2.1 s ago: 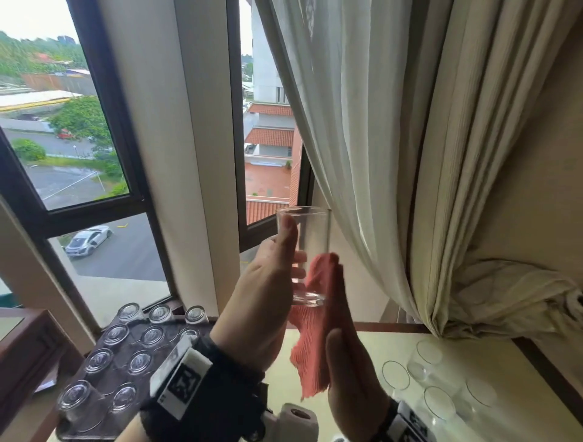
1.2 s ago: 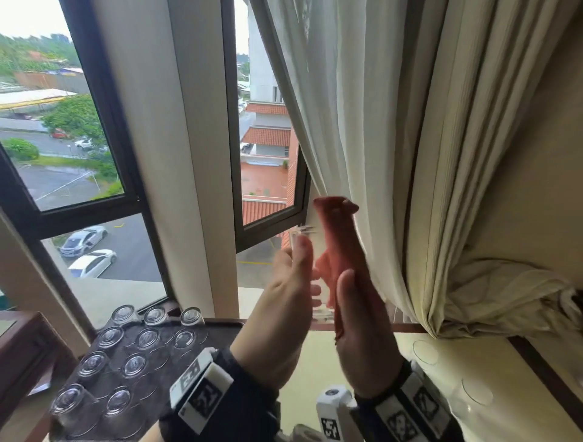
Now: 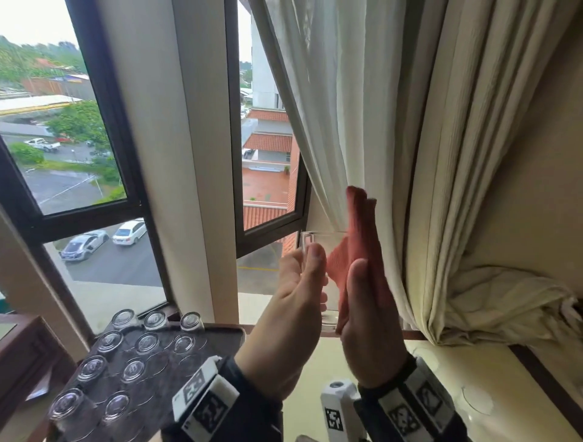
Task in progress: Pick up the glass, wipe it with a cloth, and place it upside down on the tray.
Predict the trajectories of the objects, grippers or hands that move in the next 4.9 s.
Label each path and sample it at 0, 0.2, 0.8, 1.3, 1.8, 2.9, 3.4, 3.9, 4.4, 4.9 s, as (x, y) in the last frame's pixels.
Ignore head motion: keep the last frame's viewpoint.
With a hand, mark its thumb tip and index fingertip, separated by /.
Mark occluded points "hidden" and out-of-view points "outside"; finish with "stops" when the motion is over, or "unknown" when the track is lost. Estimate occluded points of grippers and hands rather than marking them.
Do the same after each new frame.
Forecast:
clear drinking glass: (323, 281) (295, 247) (297, 250) (320, 281) (328, 288) hidden hidden (296, 256) (307, 279) (338, 294)
red cloth: (355, 248) (318, 305) (307, 299) (352, 253) (362, 258) hidden hidden (306, 283) (328, 264) (373, 252)
left hand: (315, 245)/(333, 253) (278, 217)/(301, 225) (281, 211)/(296, 227) (312, 241)/(338, 255) (315, 250)/(337, 259) unknown
right hand: (347, 275)/(328, 256) (320, 336)/(299, 291) (319, 329)/(299, 281) (338, 290)/(324, 252) (341, 284)/(336, 248) unknown

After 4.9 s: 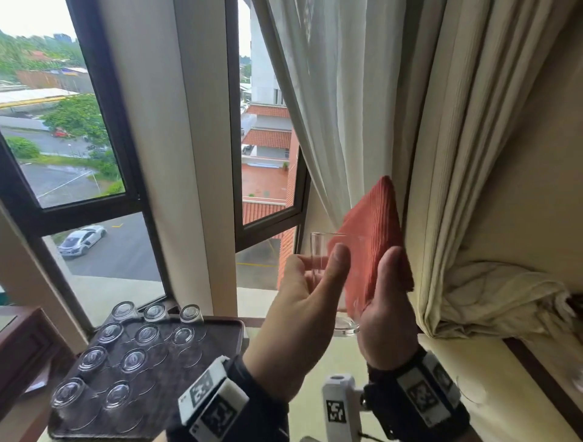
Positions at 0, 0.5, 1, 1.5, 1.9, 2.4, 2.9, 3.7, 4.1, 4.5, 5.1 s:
clear drinking glass: (337, 283) (316, 262) (305, 246) (304, 230) (312, 231) (296, 258) (302, 271) (296, 264) (296, 272) (288, 269) (325, 262)
red cloth: (372, 242) (338, 271) (322, 289) (317, 255) (310, 307) (324, 289) (337, 245) (338, 255) (332, 240) (313, 233) (365, 246)
left hand: (342, 249)/(341, 260) (307, 236)/(321, 240) (288, 213)/(310, 221) (304, 204)/(316, 219) (339, 245)/(316, 206) (330, 284)/(287, 237) (326, 294)/(283, 249) (303, 267)/(274, 249) (312, 279)/(278, 254) (309, 275)/(275, 253) (348, 269)/(324, 261)
right hand: (383, 265)/(343, 238) (348, 285)/(329, 256) (335, 304)/(316, 262) (328, 289)/(310, 247) (336, 278)/(309, 275) (359, 265)/(326, 272) (362, 250)/(341, 226) (356, 258)/(334, 243) (350, 242)/(321, 235) (322, 264)/(314, 227) (373, 254)/(355, 253)

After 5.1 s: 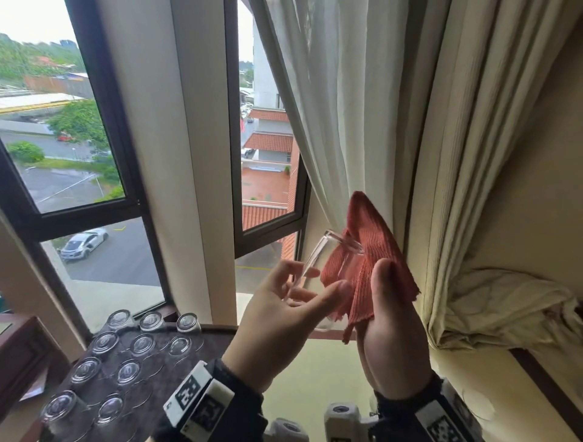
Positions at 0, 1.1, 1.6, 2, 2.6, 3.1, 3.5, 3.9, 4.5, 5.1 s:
clear drinking glass: (324, 276) (297, 233) (288, 250) (314, 275) (306, 262) (304, 276) (315, 267) (317, 265) (322, 254) (313, 283)
red cloth: (366, 260) (325, 265) (325, 288) (314, 302) (311, 286) (300, 316) (315, 282) (319, 277) (343, 283) (317, 305)
left hand: (348, 285)/(323, 274) (295, 236)/(316, 238) (277, 234)/(304, 244) (310, 271)/(320, 277) (295, 248)/(313, 273) (292, 273)/(312, 280) (311, 264)/(320, 276) (325, 263)/(326, 270) (298, 262)/(315, 260) (304, 264)/(321, 265)
right hand: (375, 270)/(356, 266) (314, 304)/(313, 264) (309, 313)/(309, 280) (292, 329)/(295, 300) (281, 316)/(292, 288) (268, 348)/(261, 310) (295, 311)/(288, 304) (304, 308)/(301, 320) (321, 280)/(319, 302) (276, 329)/(284, 317)

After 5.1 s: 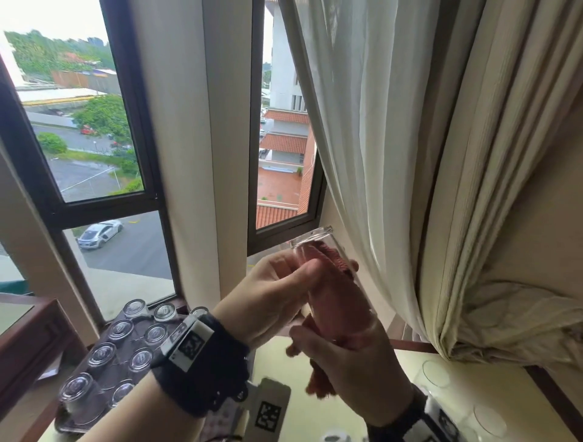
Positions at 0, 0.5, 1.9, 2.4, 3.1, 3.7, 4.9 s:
clear drinking glass: (332, 283) (331, 279) (316, 273) (314, 274) (305, 273) (294, 275) (179, 367)
red cloth: (335, 305) (334, 298) (317, 283) (316, 284) (304, 287) (309, 305) (229, 418)
left hand: (326, 263)/(340, 265) (324, 261)/(336, 272) (324, 259)/(320, 264) (323, 258)/(316, 269) (296, 257)/(309, 272) (270, 245)/(296, 267) (185, 366)/(173, 355)
right hand: (294, 326)/(301, 315) (287, 329)/(290, 330) (299, 312)/(292, 288) (299, 322)/(296, 303) (279, 309)/(273, 280) (286, 319)/(286, 286) (226, 408)/(225, 410)

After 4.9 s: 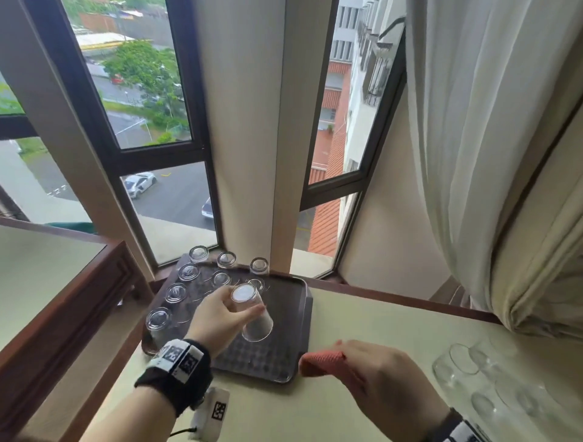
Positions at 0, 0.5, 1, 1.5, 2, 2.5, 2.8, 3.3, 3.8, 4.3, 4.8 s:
red cloth: (330, 365) (331, 388) (354, 397) (454, 421) outside outside (575, 441) (498, 305) (440, 276) (447, 275) hidden
clear drinking glass: (454, 365) (454, 365) (454, 365) (454, 365) (454, 365) (457, 366) (447, 364) (426, 313) (406, 275) (405, 266) hidden
left hand: (263, 312)/(250, 300) (259, 319)/(243, 305) (262, 317)/(244, 303) (349, 354)/(336, 325) (469, 390)/(434, 335) (477, 380)/(453, 347) (460, 357)/(430, 330) (427, 275)/(428, 289) (414, 248)/(414, 257) (411, 224)/(412, 243) unknown
right hand: (328, 357)/(321, 357) (331, 382)/(323, 370) (357, 405)/(344, 383) (447, 428)/(452, 431) outside outside (567, 435)/(568, 440) (484, 301)/(471, 293) (444, 286)/(417, 258) (462, 286)/(438, 238) unknown

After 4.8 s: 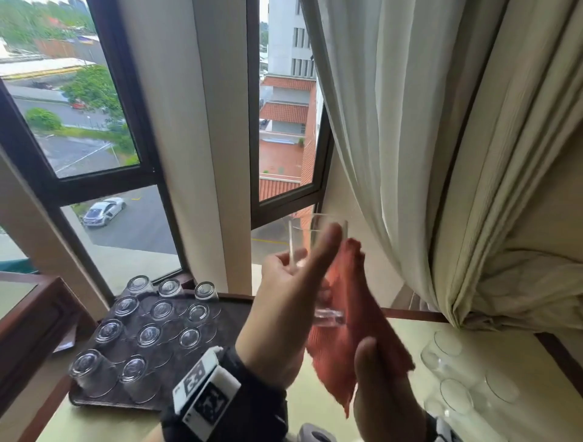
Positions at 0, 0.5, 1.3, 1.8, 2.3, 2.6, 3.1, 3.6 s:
red cloth: hidden hidden (371, 260) (367, 269) (341, 298) (346, 248) (372, 253) (380, 257)
clear drinking glass: hidden hidden (342, 283) (335, 283) (318, 263) (318, 271) (339, 278) (342, 277)

